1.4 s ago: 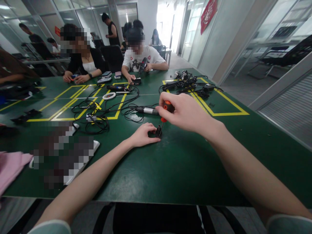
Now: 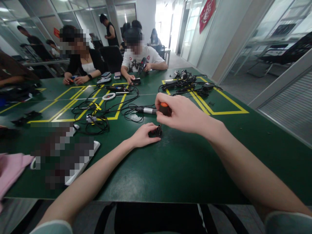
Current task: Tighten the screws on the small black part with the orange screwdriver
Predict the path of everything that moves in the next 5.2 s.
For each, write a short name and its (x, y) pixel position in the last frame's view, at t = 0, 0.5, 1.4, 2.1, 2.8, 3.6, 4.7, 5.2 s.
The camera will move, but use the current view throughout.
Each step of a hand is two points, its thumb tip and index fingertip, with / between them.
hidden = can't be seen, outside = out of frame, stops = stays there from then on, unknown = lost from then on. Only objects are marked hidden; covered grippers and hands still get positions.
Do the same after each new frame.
right hand: (159, 115)/(157, 111) (151, 110)/(159, 111) (161, 99)/(165, 107) (158, 100)/(162, 111) (157, 97)/(159, 108) (158, 88)/(161, 113) (159, 87)/(162, 107) (161, 91)/(162, 106)

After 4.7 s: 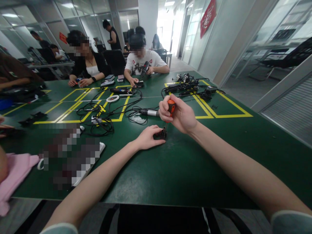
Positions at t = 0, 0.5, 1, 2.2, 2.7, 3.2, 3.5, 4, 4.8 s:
left hand: (165, 142)/(165, 136) (165, 142)/(165, 136) (165, 142)/(164, 135) (165, 142)/(164, 136) (165, 142)/(164, 135) (165, 142)/(164, 136) (164, 142)/(164, 136) (164, 142)/(164, 136) (163, 141)/(169, 125)
right hand: (167, 90)/(168, 109) (168, 94)/(169, 109) (168, 101)/(170, 110) (170, 93)/(170, 108) (169, 92)/(170, 112) (167, 90)/(172, 112) (167, 94)/(169, 107) stops

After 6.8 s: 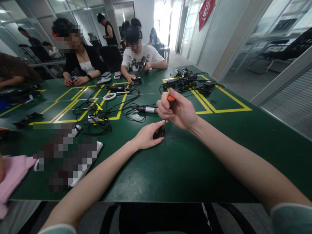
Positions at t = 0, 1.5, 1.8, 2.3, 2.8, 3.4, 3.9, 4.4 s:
left hand: (163, 139)/(167, 123) (163, 139)/(161, 135) stops
right hand: (164, 80)/(169, 107) (163, 90)/(167, 104) (163, 86)/(169, 112) (163, 87)/(167, 110) (163, 88)/(167, 108) (162, 85)/(165, 109) (164, 89)/(165, 107) (165, 90)/(163, 109)

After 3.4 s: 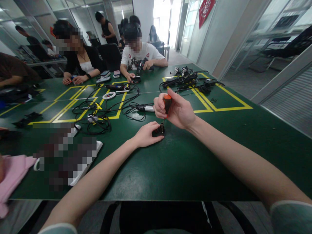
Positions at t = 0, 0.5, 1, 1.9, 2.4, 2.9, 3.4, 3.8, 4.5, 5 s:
orange and black screwdriver: (167, 105) (168, 106) (166, 107) (171, 104) (175, 103) (171, 104) stops
left hand: (163, 137)/(162, 134) (163, 137)/(162, 133) (164, 138)/(162, 133) (164, 138)/(162, 133) (163, 137)/(162, 134) (164, 137)/(164, 126) (164, 137)/(164, 128) (165, 137)/(164, 129) (164, 137)/(160, 129) (164, 136)/(159, 128)
right hand: (162, 83)/(165, 108) (163, 87)/(165, 105) (165, 88)/(163, 108) (171, 78)/(169, 107) (170, 76)/(171, 103) (165, 91)/(169, 103) (166, 83)/(168, 107) (164, 90)/(165, 102) (162, 91)/(163, 103) (171, 75)/(166, 108)

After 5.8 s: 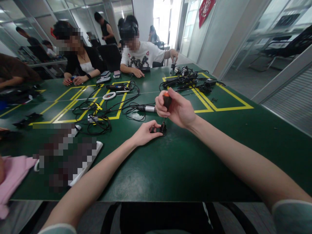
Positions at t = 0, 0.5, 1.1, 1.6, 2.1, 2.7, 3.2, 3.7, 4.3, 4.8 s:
left hand: (164, 135)/(159, 131) (164, 135)/(163, 128) stops
right hand: (163, 81)/(165, 104) (166, 86)/(165, 102) (166, 88)/(164, 103) (167, 84)/(166, 103) (164, 84)/(167, 106) (165, 80)/(171, 105) (166, 91)/(168, 105) (166, 93)/(166, 102) (166, 83)/(166, 102) (165, 85)/(164, 101)

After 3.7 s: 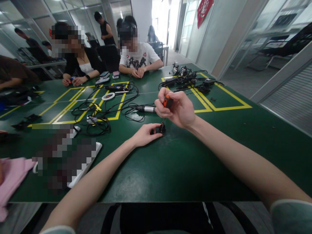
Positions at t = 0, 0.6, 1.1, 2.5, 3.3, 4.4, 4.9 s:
orange and black screwdriver: (168, 105) (168, 105) (166, 105) (168, 105) (167, 104) (173, 99) (157, 122)
small black part: (158, 130) (159, 129) (159, 130) (159, 130) (159, 129) (158, 132) (148, 129)
left hand: (163, 135)/(164, 128) (163, 135)/(165, 128) (163, 135)/(165, 128) (163, 135)/(164, 128) (163, 135)/(165, 129) (158, 138)/(152, 138) (148, 130)/(143, 133)
right hand: (164, 94)/(165, 103) (164, 84)/(164, 103) (163, 85)/(162, 102) (170, 78)/(164, 106) (167, 74)/(165, 103) (176, 73)/(168, 97) (151, 129)/(155, 129)

